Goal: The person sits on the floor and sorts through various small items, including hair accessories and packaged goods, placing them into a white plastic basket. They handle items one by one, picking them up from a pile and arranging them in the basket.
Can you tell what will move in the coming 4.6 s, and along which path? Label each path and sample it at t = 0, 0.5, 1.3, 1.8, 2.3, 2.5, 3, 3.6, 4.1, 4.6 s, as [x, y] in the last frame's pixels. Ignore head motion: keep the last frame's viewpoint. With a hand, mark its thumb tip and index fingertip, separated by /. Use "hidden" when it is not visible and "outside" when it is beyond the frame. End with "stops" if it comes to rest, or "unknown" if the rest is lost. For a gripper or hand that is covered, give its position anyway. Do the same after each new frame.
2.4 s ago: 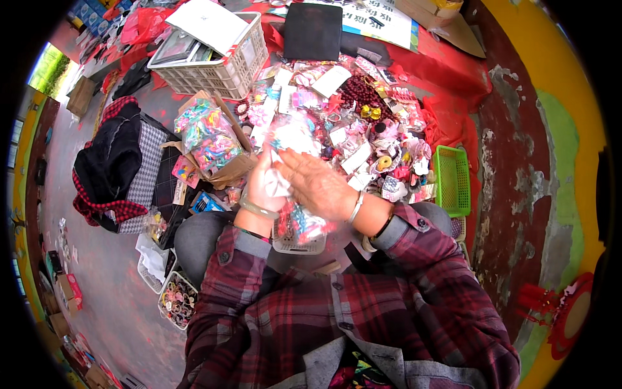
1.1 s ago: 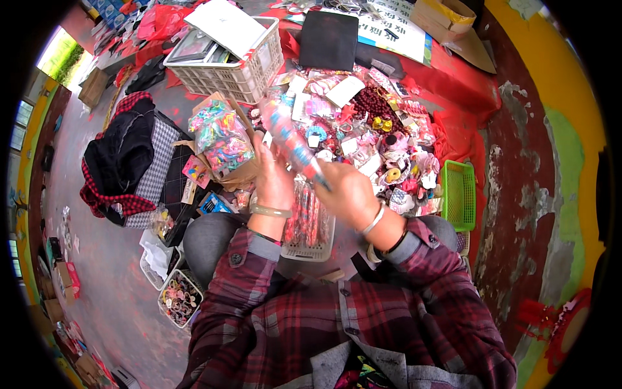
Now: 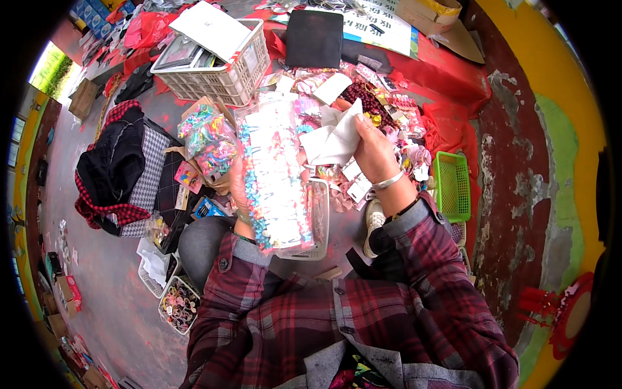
clear pack of colorful hair clips: [273, 175] [264, 176] [295, 186] [278, 132] [308, 167] [316, 175] [326, 204] [303, 227] [312, 218] [315, 191]
white wiping cloth: [333, 139] [323, 132] [324, 119] [294, 187] [317, 176] [324, 158] [340, 135] [305, 143] [327, 128] [353, 117]
left hand: [235, 154]/[284, 131] [224, 149]/[257, 128] [266, 150]/[304, 144] [261, 156]/[295, 144] [300, 172]/[307, 145] [312, 183]/[312, 150] [312, 185]/[331, 170] [289, 173]/[302, 155] [301, 182]/[315, 161] [293, 177]/[324, 163]
right hand: [359, 115]/[338, 105] [357, 120]/[352, 116] [327, 160]/[320, 145] [287, 203]/[295, 163] [316, 157]/[326, 130] [331, 144]/[326, 124] [359, 112]/[350, 117] [298, 178]/[308, 136] [317, 155]/[329, 118] [374, 109]/[352, 108]

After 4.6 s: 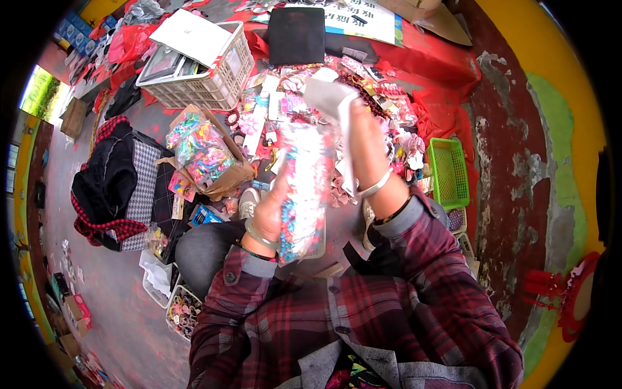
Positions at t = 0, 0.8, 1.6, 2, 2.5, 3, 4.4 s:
clear pack of colorful hair clips: [303, 191] [300, 209] [298, 221] [281, 240] [247, 144] [304, 229] [291, 186]
white wiping cloth: [336, 112] [302, 127] [289, 135] [261, 172] [259, 203] [290, 155] [315, 145]
left hand: [279, 179]/[311, 162] [282, 173]/[299, 156] [269, 162]/[288, 149] [246, 173]/[271, 156] [224, 154]/[257, 136] [272, 160]/[297, 146] [263, 163]/[296, 152]
right hand: [357, 101]/[335, 103] [302, 148]/[305, 115] [284, 168]/[281, 135] [269, 207]/[254, 177] [268, 240]/[250, 206] [293, 148]/[292, 116] [314, 125]/[306, 101]

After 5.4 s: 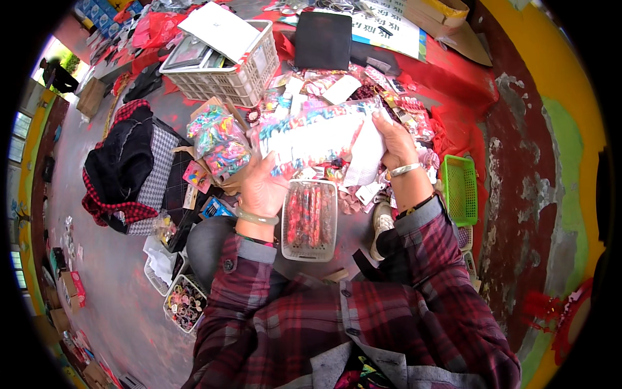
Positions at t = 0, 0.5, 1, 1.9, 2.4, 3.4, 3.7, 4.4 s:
clear pack of colorful hair clips: [313, 139] [254, 145] [294, 131] [326, 227] [318, 177] [318, 194] [320, 192] [322, 192]
white wiping cloth: [364, 156] [319, 203] [296, 163] [316, 136] [364, 123] [331, 154] [333, 156] [344, 156]
left hand: [271, 153]/[273, 132] [228, 146]/[228, 129] [291, 168]/[295, 145] [322, 185]/[328, 164] [313, 176]/[314, 147] [318, 183]/[316, 149] [320, 179]/[321, 151] [325, 179]/[326, 154]
right hand: [374, 115]/[367, 115] [321, 169]/[317, 182] [299, 203]/[288, 163] [312, 169]/[310, 127] [399, 104]/[368, 103] [328, 155]/[331, 134] [331, 151]/[337, 140] [349, 130]/[348, 125]

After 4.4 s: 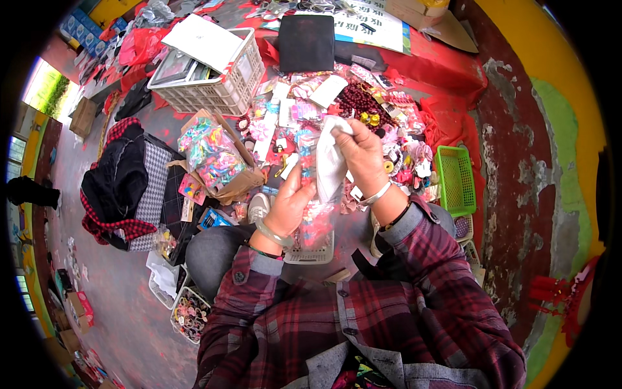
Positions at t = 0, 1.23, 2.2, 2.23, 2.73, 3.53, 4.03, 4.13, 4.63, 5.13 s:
clear pack of colorful hair clips: [313, 194] [267, 154] [319, 232] [317, 232] [260, 162] [246, 156] [265, 141] [264, 143] [276, 145] [314, 218]
white wiping cloth: [331, 158] [291, 192] [318, 176] [313, 177] [286, 213] [290, 198] [271, 183] [270, 187] [275, 181] [299, 143]
left hand: [315, 182]/[314, 157] [261, 162]/[272, 145] [323, 185]/[318, 162] [313, 179]/[315, 160] [244, 155]/[245, 145] [213, 161]/[253, 132] [250, 169]/[284, 151] [254, 177]/[284, 159] [258, 168]/[283, 155] [283, 161]/[304, 150]
right hand: [334, 131]/[332, 126] [298, 180]/[301, 149] [331, 134]/[320, 138] [325, 140]/[316, 141] [292, 195]/[291, 186] [305, 173]/[298, 173] [295, 212]/[285, 185] [285, 232]/[268, 200] [287, 208]/[276, 178] [301, 175]/[301, 140]

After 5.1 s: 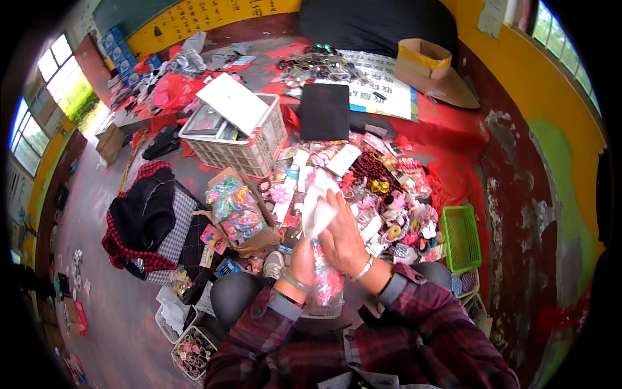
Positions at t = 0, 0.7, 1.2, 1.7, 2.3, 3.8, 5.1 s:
clear pack of colorful hair clips: [326, 272] [302, 189] [324, 272] [338, 271] [334, 272] [298, 200] [315, 225]
white wiping cloth: [317, 209] [292, 223] [307, 204] [322, 202] [315, 204] [288, 241] [345, 201]
left hand: [302, 223]/[320, 215] [293, 216]/[306, 209] [315, 221]/[325, 215] [323, 237]/[337, 233] [326, 240]/[332, 233] [295, 232]/[312, 222] [302, 221]/[307, 205]
right hand: [317, 236]/[318, 207] [299, 245]/[299, 216] [314, 225]/[319, 197] [324, 210]/[332, 186] [319, 220]/[327, 193] [297, 263]/[301, 233] [346, 202]/[337, 206]

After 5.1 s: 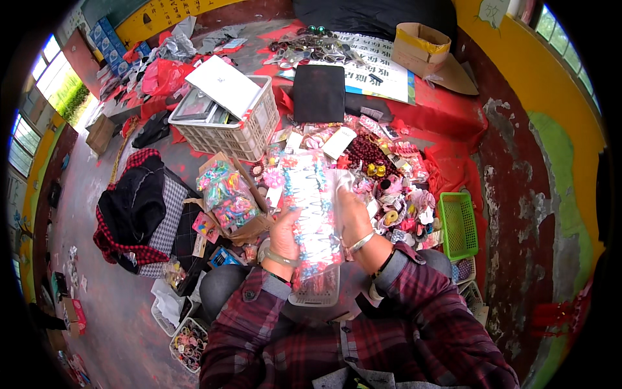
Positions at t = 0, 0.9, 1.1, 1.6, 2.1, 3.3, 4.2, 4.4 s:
clear pack of colorful hair clips: [310, 212] [299, 185] [330, 252] [280, 187] [318, 275] [323, 248] [317, 230] [323, 230]
white wiping cloth: [341, 187] [300, 208] [330, 165] [294, 233] [298, 212] [337, 195] [349, 176] [346, 180]
left hand: [296, 208]/[301, 192] [273, 199]/[299, 192] [305, 212]/[326, 205] [255, 191]/[291, 177] [293, 213]/[314, 200] [327, 235]/[332, 211] [312, 225]/[320, 209] [317, 226]/[324, 212]
right hand: [342, 187]/[332, 192] [299, 239]/[294, 206] [316, 199]/[323, 166] [294, 266]/[284, 238] [308, 217]/[314, 182] [335, 184]/[341, 189] [364, 160]/[342, 158] [344, 181]/[336, 175]

